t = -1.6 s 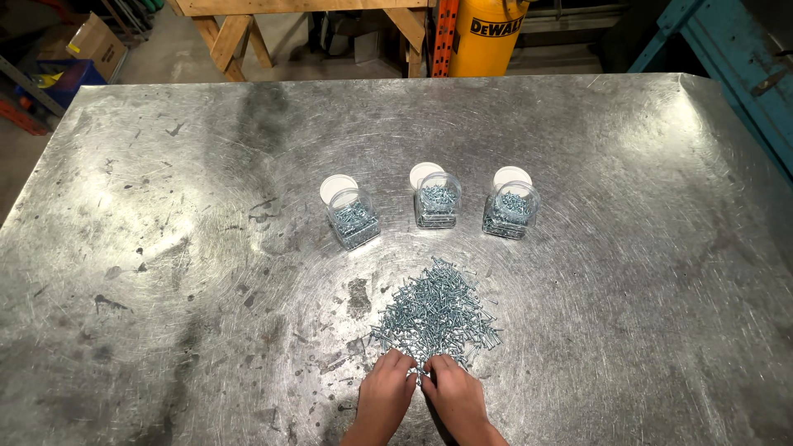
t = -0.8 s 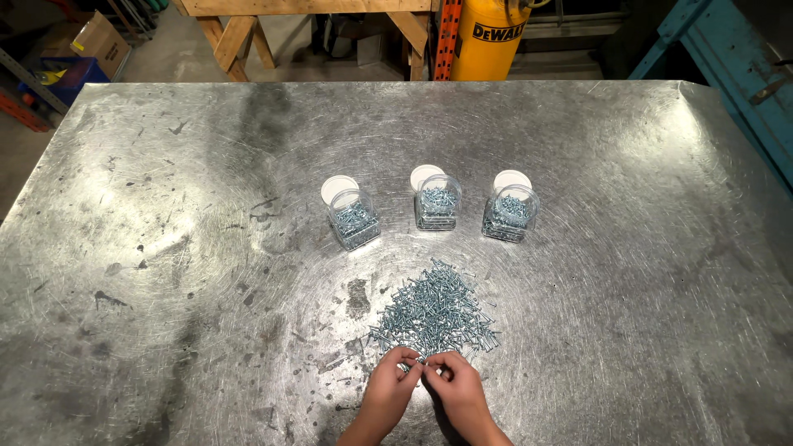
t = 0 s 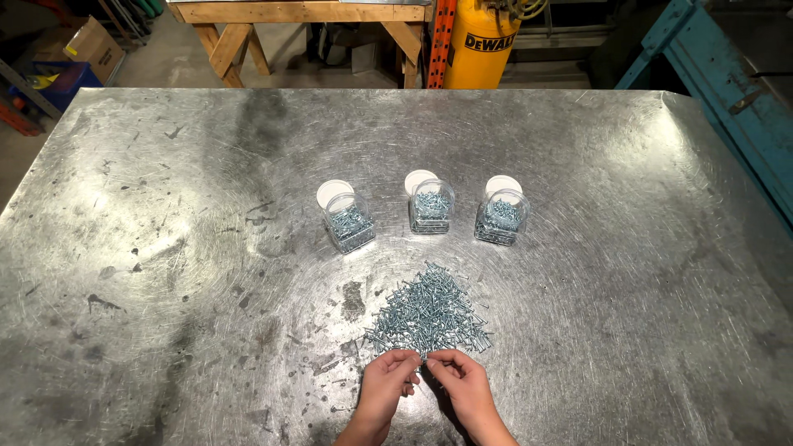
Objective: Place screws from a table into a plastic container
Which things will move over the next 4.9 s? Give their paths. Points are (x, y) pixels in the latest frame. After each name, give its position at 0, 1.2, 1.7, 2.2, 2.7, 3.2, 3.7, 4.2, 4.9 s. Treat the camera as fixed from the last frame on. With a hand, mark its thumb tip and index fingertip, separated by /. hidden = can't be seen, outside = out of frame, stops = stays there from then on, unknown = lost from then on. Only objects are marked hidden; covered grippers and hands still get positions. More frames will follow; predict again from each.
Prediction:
small silver screw: (424, 359) (425, 360) (429, 362) (516, 236) hidden hidden hidden hidden hidden
small silver screw: hidden hidden hidden hidden hidden (470, 355) (461, 356) (441, 366) (439, 366)
left hand: (419, 359)/(420, 359) (421, 355)/(423, 357) (415, 352)/(420, 359) (403, 355)/(414, 363) (409, 356)/(415, 362) (411, 364)/(417, 372) (418, 366)/(424, 376) (437, 372)/(439, 367) (433, 364)/(436, 369)
right hand: (429, 364)/(426, 358) (432, 363)/(430, 367) (434, 365)/(431, 366) (520, 236)/(520, 245) (484, 302)/(486, 297) (469, 356)/(477, 360) (465, 361)/(464, 365) (442, 373)/(440, 373) (443, 371)/(441, 370)

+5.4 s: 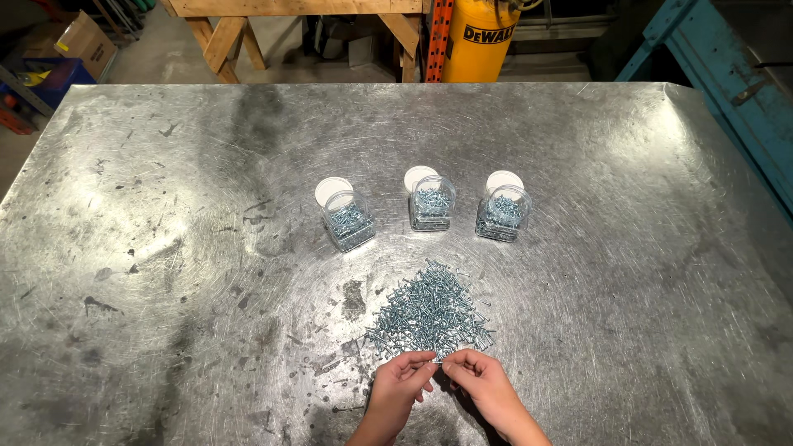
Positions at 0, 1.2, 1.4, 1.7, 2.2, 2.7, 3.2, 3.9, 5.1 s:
small silver screw: (439, 363) (438, 364) (438, 365) (438, 364) (439, 366) (386, 285) (341, 216) (339, 224) hidden
left hand: (433, 366)/(438, 357) (433, 371)/(433, 361) (435, 373)/(433, 361) (436, 371)/(435, 363) (435, 370)/(436, 364) (385, 314)/(386, 322) (337, 213)/(334, 215) (336, 222)/(332, 224) (380, 361)/(385, 355)
right hand: (444, 366)/(440, 369) (442, 368)/(439, 372) (442, 369)/(440, 371) (441, 370)/(439, 368) (443, 371)/(442, 374) (440, 378)/(440, 363) (433, 388)/(429, 380) (437, 390)/(434, 381) (436, 409)/(433, 400)

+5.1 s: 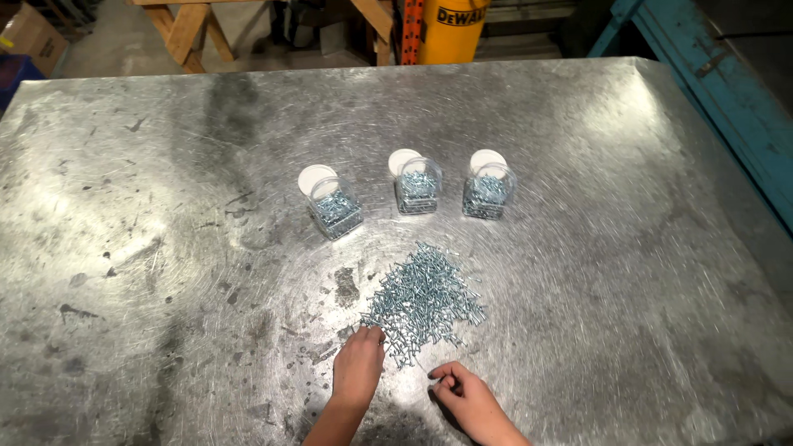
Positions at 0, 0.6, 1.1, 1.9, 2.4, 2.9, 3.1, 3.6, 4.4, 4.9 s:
small silver screw: hidden (406, 346) (433, 364) (442, 315) (435, 176) hidden hidden hidden hidden hidden
left hand: (376, 347)/(381, 341) (403, 350)/(408, 346) (425, 365)/(430, 356) (413, 344)/(417, 345) (407, 357)/(412, 363) (398, 354)/(403, 360) (393, 346)/(394, 344) (393, 313)/(395, 307) (432, 351)/(430, 354) (438, 347)/(439, 343)
right hand: (435, 387)/(431, 379) (435, 385)/(429, 377) (441, 368)/(435, 368) (445, 314)/(442, 315) (440, 179)/(440, 182) (451, 244)/(452, 247) (458, 335)/(448, 327) (462, 383)/(454, 370) (444, 350)/(438, 342) (445, 358)/(442, 353)

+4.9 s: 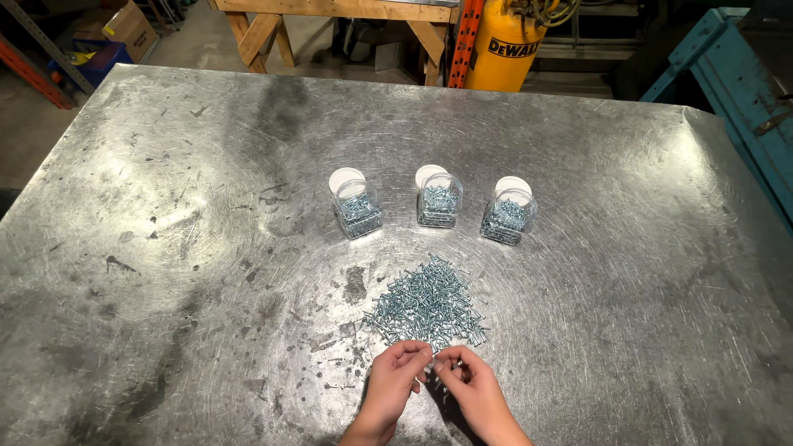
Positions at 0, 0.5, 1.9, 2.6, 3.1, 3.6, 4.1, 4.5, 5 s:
small silver screw: (432, 357) (437, 358) (440, 363) (438, 364) (441, 361) (521, 236) hidden hidden hidden
left hand: (430, 355)/(432, 352) (435, 360)/(428, 358) (435, 361)/(435, 356) (434, 361)/(435, 354) (434, 362)/(433, 350) (416, 370)/(416, 368) (416, 369)/(416, 366) (422, 377)/(421, 376) (422, 387)/(424, 385)
right hand: (436, 368)/(434, 363) (438, 366)/(435, 364) (442, 371)/(439, 370) (442, 373)/(438, 371) (446, 366)/(442, 368) (524, 235)/(527, 242) (495, 289)/(491, 286) (455, 362)/(462, 362) (456, 362)/(453, 352)

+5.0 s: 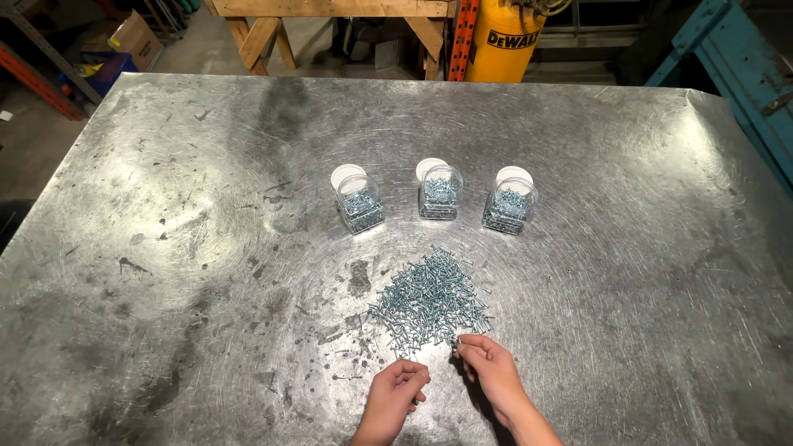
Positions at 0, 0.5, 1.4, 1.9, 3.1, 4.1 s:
small silver screw: (458, 344) (437, 367) (435, 356) (431, 350) hidden hidden
left hand: (426, 375)/(428, 374) (436, 375)/(434, 368) (432, 361)/(431, 356) (424, 353)/(424, 352) (393, 315)/(402, 325) (357, 229)/(358, 226)
right hand: (460, 351)/(456, 341) (442, 371)/(439, 367) (440, 362)/(440, 356) (436, 356)/(435, 350) (443, 345)/(447, 368) (445, 355)/(446, 370)

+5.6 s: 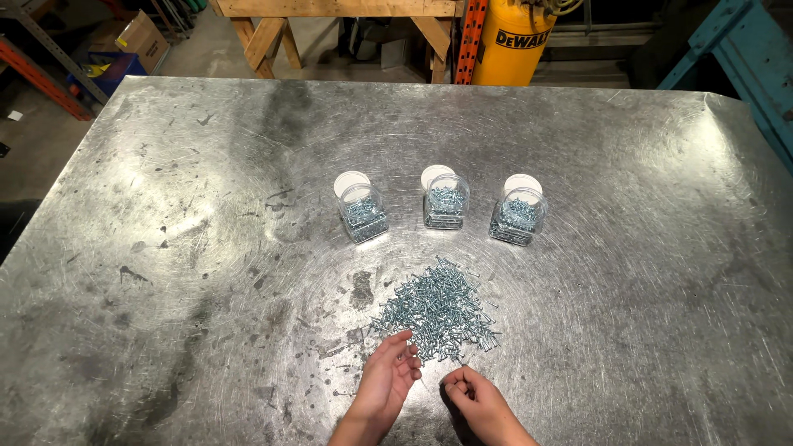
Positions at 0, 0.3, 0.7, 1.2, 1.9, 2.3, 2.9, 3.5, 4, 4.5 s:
small silver screw: (408, 356) (410, 346) (403, 363) hidden hidden (470, 370) (552, 222) hidden hidden hidden
left hand: (407, 346)/(412, 334) (396, 336)/(415, 328) (381, 326)/(407, 350) (422, 337)/(432, 354) (459, 348)/(468, 373) (446, 345)/(457, 356) (446, 370)/(436, 391) (439, 368)/(439, 388) (433, 382)/(443, 391) (431, 382)/(440, 390)
right hand: (447, 388)/(444, 389) (446, 388)/(443, 390) (447, 388)/(443, 390) (444, 385)/(440, 389) (471, 354)/(438, 349) (484, 350)/(468, 342) (578, 204)/(551, 201) (526, 240)/(516, 252) (471, 335)/(476, 325) (470, 328)/(474, 335)

